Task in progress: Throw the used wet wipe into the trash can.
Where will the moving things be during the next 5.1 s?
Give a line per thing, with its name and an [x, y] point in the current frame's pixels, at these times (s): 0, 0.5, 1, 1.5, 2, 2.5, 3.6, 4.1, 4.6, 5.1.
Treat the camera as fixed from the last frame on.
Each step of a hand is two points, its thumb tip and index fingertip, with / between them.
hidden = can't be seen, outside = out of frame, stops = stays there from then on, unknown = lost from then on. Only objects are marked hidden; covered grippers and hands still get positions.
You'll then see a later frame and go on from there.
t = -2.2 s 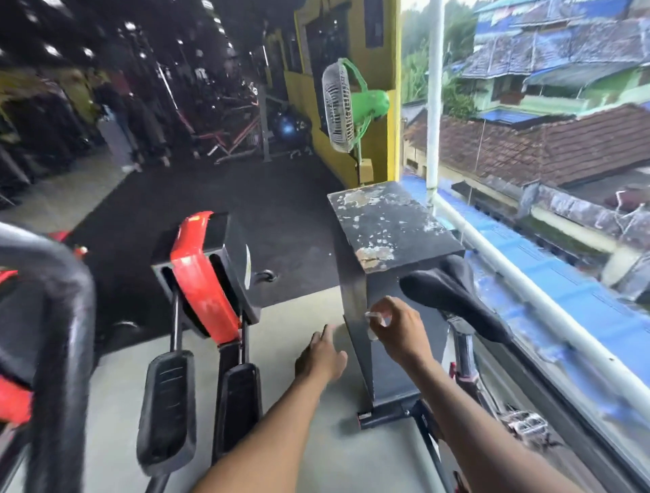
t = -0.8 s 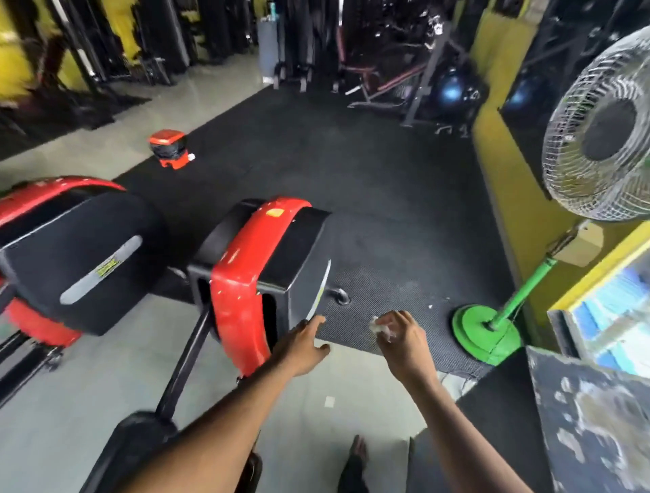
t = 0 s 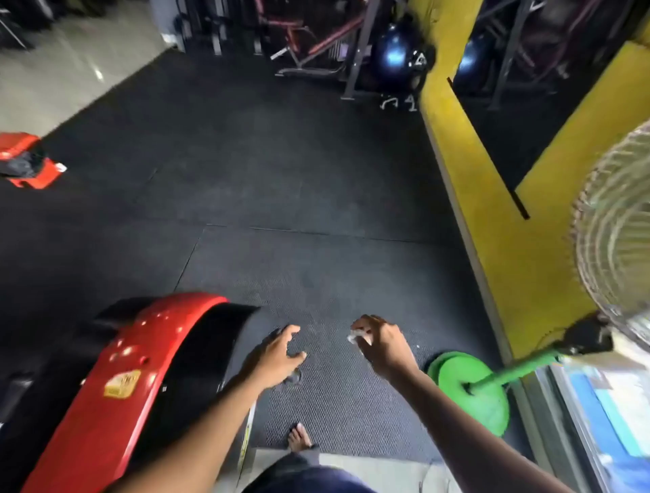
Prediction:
crumpled white wet wipe: [356, 336] [318, 206] [238, 152] [126, 127] [45, 101] outside outside outside outside hidden
left hand: [305, 358]/[297, 334] [279, 229]/[272, 220] [207, 180]/[196, 174] [97, 150]/[83, 145] [14, 130]/[1, 127] outside outside outside outside outside
right hand: [355, 339]/[352, 336] [318, 204]/[314, 203] [240, 151]/[234, 152] [127, 127]/[122, 125] [48, 101]/[42, 101] outside outside outside outside outside

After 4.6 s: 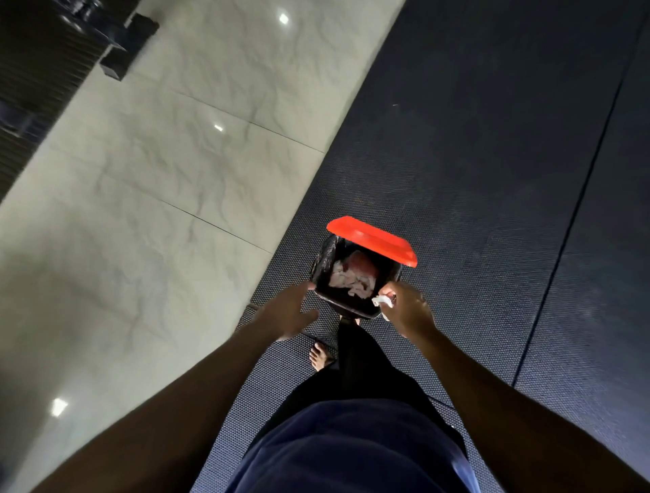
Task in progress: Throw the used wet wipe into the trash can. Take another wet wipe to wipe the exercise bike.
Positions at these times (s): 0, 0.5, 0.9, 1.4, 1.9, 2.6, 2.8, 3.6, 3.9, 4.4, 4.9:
left hand: [318, 312]/[313, 284] [327, 316]/[320, 286] [324, 321]/[315, 292] [253, 393]/[226, 373] outside outside outside outside outside outside outside
right hand: [381, 306]/[384, 294] [386, 299]/[389, 288] [377, 310]/[382, 292] [289, 343]/[279, 325] outside outside outside outside outside outside outside

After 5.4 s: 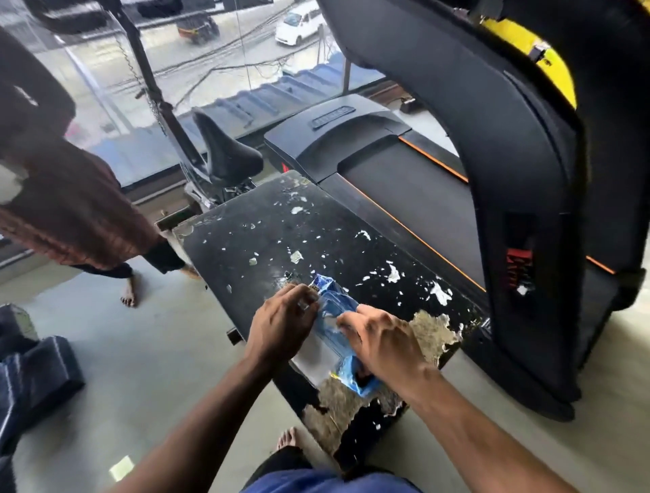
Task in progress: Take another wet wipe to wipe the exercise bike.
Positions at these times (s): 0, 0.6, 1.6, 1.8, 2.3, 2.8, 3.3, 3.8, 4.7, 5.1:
white wet wipe sheet: hidden hidden hidden [325, 307] [329, 309] [344, 282] [356, 254] [366, 261] outside hidden
left hand: [320, 301]/[315, 302] [317, 295]/[315, 295] [317, 290]/[315, 292] [318, 289]/[315, 291] [318, 288]/[314, 291] [320, 286]/[316, 291] [310, 287]/[311, 280] [298, 287]/[303, 276] outside unknown
right hand: [339, 326]/[344, 328] [333, 313]/[342, 318] [325, 304]/[334, 310] [326, 308]/[335, 309] [326, 308]/[327, 298] [360, 262]/[360, 270] [357, 257]/[360, 260] [381, 242]/[389, 248] outside unknown

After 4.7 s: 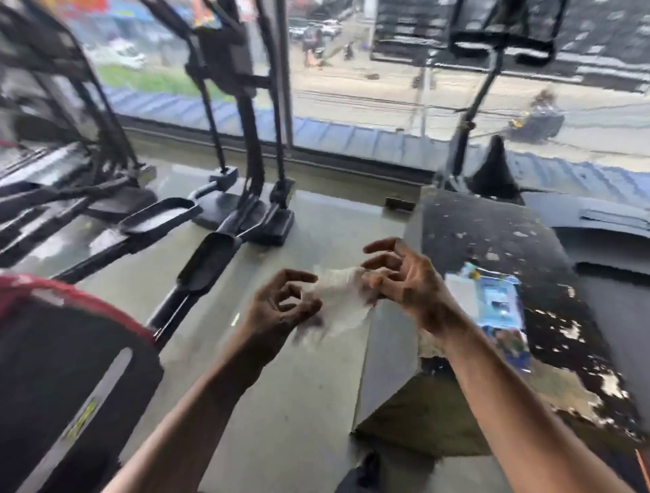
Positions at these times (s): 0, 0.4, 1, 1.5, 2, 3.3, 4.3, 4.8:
white wet wipe sheet: [335, 301] [94, 442] outside outside hidden hidden outside outside
left hand: [318, 310]/[308, 291] [70, 418]/[58, 398] outside outside unknown
right hand: [352, 286]/[350, 259] [115, 392]/[103, 390] outside outside unknown

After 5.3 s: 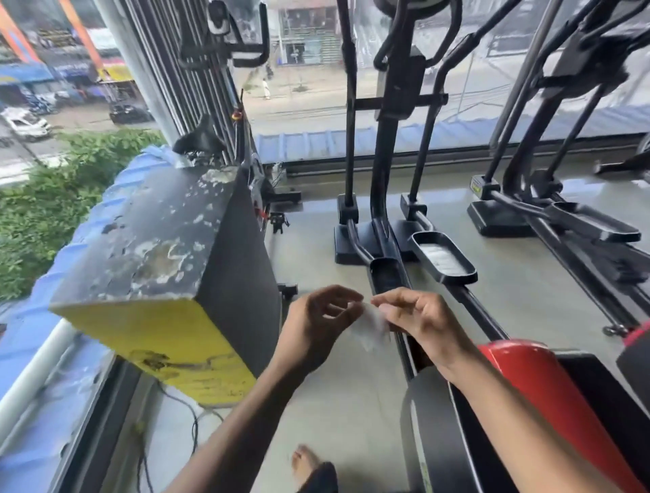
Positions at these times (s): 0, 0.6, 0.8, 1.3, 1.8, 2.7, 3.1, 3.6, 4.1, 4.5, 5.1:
white wet wipe sheet: [371, 323] [344, 170] [329, 137] [291, 102] [279, 81] [267, 55] [248, 46] [241, 61] stops
left hand: [360, 308]/[361, 302] [335, 162]/[336, 158] [322, 134]/[323, 128] [262, 92]/[264, 85] [248, 83]/[239, 70] [234, 54]/[224, 36] [232, 48]/[227, 28] [232, 49]/[228, 32] [231, 38]/[224, 21] [230, 35]/[222, 16] [227, 41]/[221, 23]
right hand: [379, 310]/[375, 304] [352, 166]/[351, 161] [333, 139]/[333, 130] [296, 97]/[291, 91] [284, 79]/[278, 73] [270, 52]/[263, 49] [253, 48]/[248, 44] [248, 65]/[242, 59] [240, 59]/[237, 58] stops

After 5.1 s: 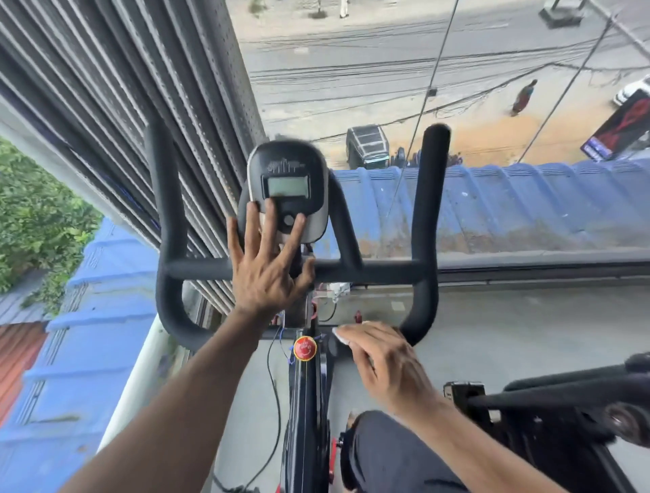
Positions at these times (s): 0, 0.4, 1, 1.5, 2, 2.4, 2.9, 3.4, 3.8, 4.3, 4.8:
white wet wipe sheet: [341, 333] [345, 330] [343, 330] [343, 331] [373, 335] [395, 334] [410, 312] [426, 293] [419, 286] [426, 279] [438, 290]
left hand: [309, 254]/[296, 209] [311, 254]/[298, 209] [324, 262]/[298, 210] [329, 266]/[299, 212] [329, 268]/[298, 209] [329, 267]/[298, 208] [330, 269]/[305, 209] [354, 271]/[365, 226] stops
right hand: [355, 344]/[341, 330] [358, 340]/[343, 326] [358, 337]/[342, 326] [352, 351]/[338, 329] [384, 356]/[373, 328] [406, 354]/[392, 326] [425, 334]/[414, 310] [436, 306]/[429, 293] [428, 292]/[419, 285] [437, 277]/[427, 274] [443, 292]/[439, 286]

